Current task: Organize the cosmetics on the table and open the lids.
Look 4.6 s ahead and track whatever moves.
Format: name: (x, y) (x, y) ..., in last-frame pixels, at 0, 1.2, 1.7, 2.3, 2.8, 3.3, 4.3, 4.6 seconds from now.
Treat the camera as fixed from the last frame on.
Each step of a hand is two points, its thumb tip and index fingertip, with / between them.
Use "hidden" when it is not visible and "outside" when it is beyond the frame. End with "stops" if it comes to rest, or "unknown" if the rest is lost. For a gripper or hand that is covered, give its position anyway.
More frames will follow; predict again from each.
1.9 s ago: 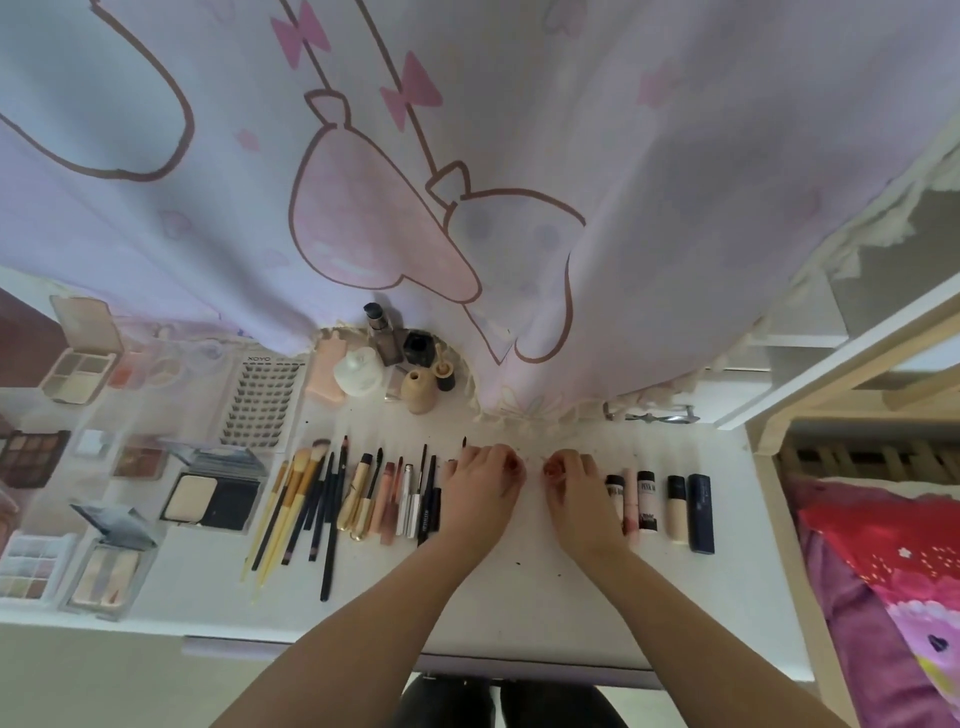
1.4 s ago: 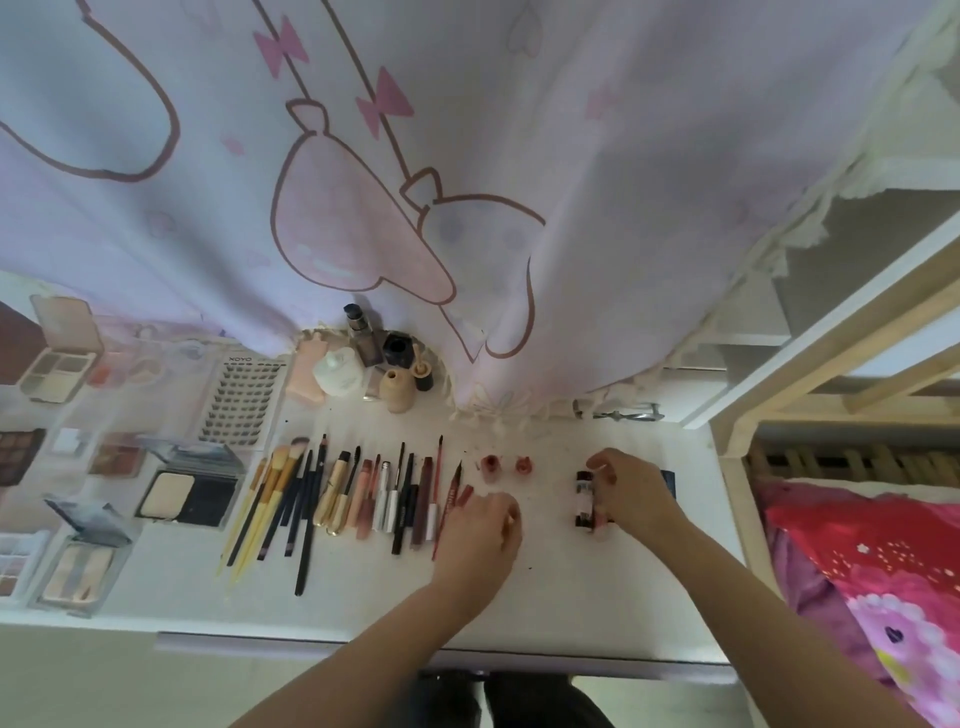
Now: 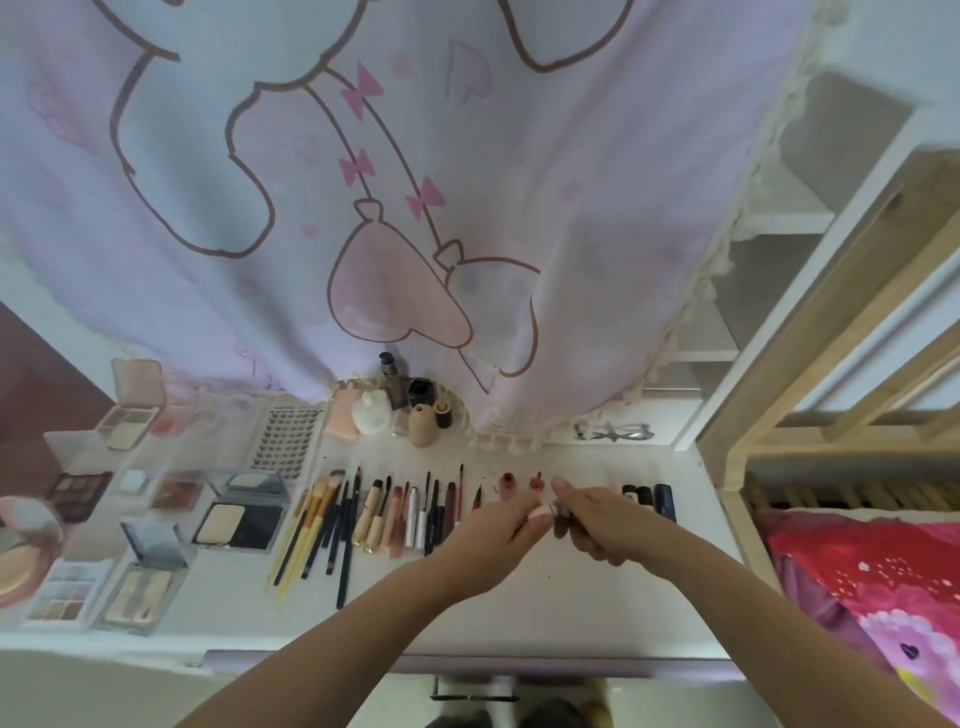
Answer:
pale pink lip tint bottle: (540, 513) (528, 484) (535, 482) (528, 483) (508, 492) (512, 514) (501, 513) (501, 513)
black lip tint applicator cap with label: (559, 510) (547, 481) (556, 478) (549, 482) (587, 493) (552, 511) (528, 512) (528, 512)
left hand: (549, 510)/(548, 505) (540, 486)/(525, 499) (544, 483)/(527, 497) (540, 486)/(528, 498) (509, 489)/(508, 507) (514, 510)/(511, 509) (602, 517)/(609, 506) (610, 496)/(592, 495)
right hand: (548, 474)/(557, 527) (543, 468)/(551, 493) (552, 450)/(558, 494) (544, 465)/(544, 492) (590, 497)/(585, 489) (546, 516)/(546, 506) (624, 466)/(610, 469) (601, 466)/(609, 476)

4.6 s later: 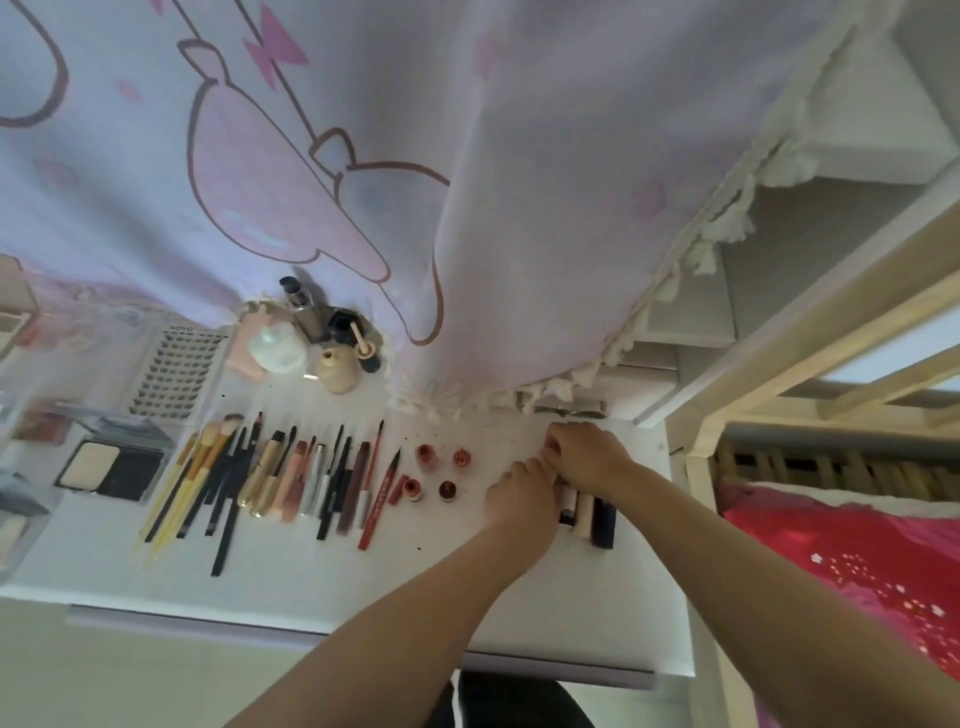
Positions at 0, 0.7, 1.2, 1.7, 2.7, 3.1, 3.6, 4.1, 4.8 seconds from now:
slim pink lipstick base: (523, 525) (442, 585) (392, 550) (403, 513) stops
slim pink lipstick cap: (532, 495) (465, 587) (463, 557) (442, 518) stops
pale pink lip tint bottle: (569, 509) (569, 509) (569, 509) (569, 509) (549, 484) (541, 473) (516, 475) (487, 498) (499, 499)
black lip tint applicator cap with label: (563, 471) (563, 471) (563, 471) (563, 471) (525, 459) (542, 458) (530, 477) (513, 505) (522, 505)
left hand: (549, 476)/(531, 470) (455, 581)/(442, 583) (387, 562)/(397, 550) (402, 524)/(405, 502) (523, 483)/(510, 462) (545, 483)/(533, 464) (521, 474)/(510, 492) (498, 496)/(480, 509) (508, 495)/(488, 511)
right hand: (545, 441)/(553, 452) (462, 573)/(458, 598) (440, 534)/(444, 539) (439, 518)/(441, 506) (524, 460)/(521, 445) (534, 443)/(543, 470) (527, 439)/(536, 477) (498, 451)/(510, 514) (509, 470)/(521, 517)

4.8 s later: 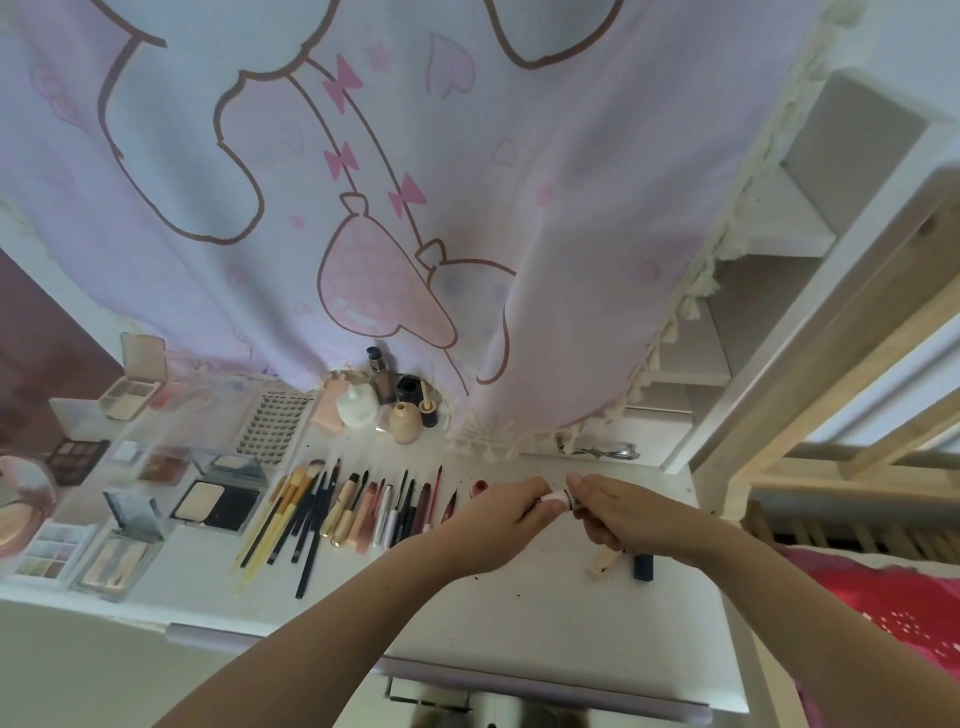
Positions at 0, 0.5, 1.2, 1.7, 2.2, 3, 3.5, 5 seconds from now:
pale pink lip tint bottle: (554, 501) (555, 512) (576, 528) (559, 494) stops
black lip tint applicator cap with label: (573, 500) (579, 511) (623, 510) (581, 492) stops
beige lip gloss tube: (603, 561) (603, 561) (603, 561) (603, 561) (604, 541) (585, 528) (591, 533) (598, 534)
left hand: (560, 500)/(543, 519) (563, 511)/(545, 528) (585, 525)/(587, 531) (564, 497)/(556, 485) (610, 571)/(596, 560) (594, 527)/(582, 538) (598, 532)/(583, 546) (609, 533)/(591, 544)
right hand: (561, 474)/(572, 515) (576, 492)/(581, 523) (620, 517)/(612, 507) (578, 494)/(573, 485) (620, 543)/(606, 528) (588, 498)/(599, 535) (602, 515)/(613, 543) (612, 521)/(614, 538)

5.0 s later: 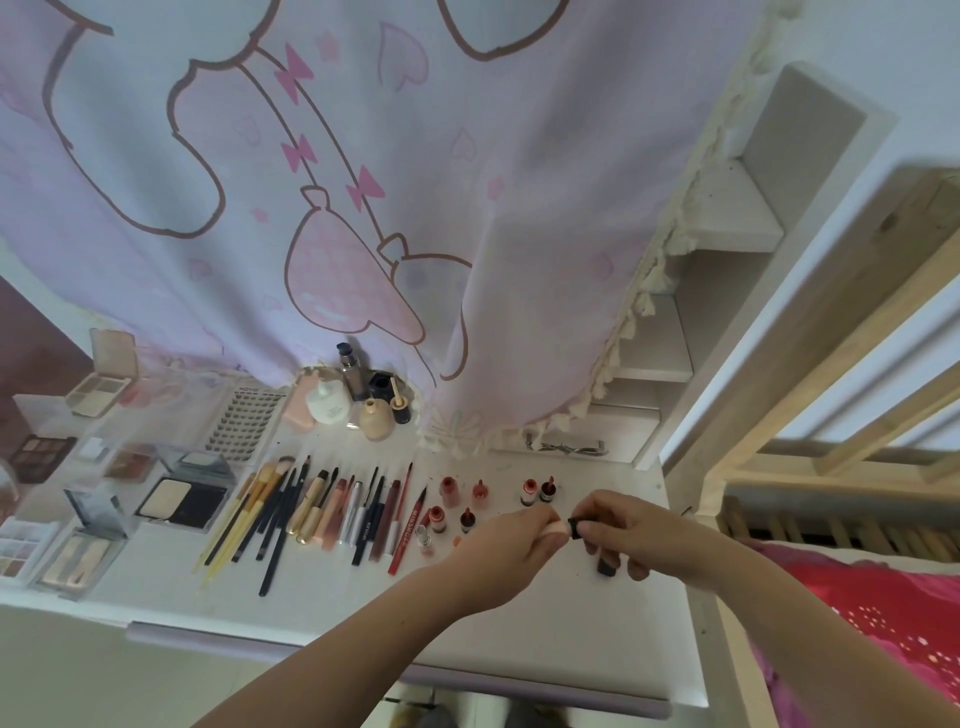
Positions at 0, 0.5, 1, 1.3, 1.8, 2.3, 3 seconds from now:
beige lip gloss tube: (555, 530) (515, 550) (520, 522) stops
plain black lip gloss applicator cap: (576, 528) (616, 533) (560, 518) (546, 519) stops
navy lipstick base: (607, 564) (607, 564) (607, 564) (607, 564) (607, 556) (599, 586) (515, 601)
navy lipstick cap: hidden (615, 514) (615, 514) (615, 514) (611, 526) (621, 573) (594, 590)
left hand: (567, 529)/(551, 540) (526, 544)/(530, 559) (530, 523)/(528, 518) (519, 518)/(516, 518) (602, 544)/(586, 536) (624, 587)/(611, 591) (531, 606)/(532, 601)
right hand: (570, 517)/(573, 534) (611, 543)/(603, 532) (550, 524)/(551, 513) (542, 520)/(544, 511) (603, 490)/(622, 497) (608, 569)/(612, 583) (584, 579)/(582, 576)

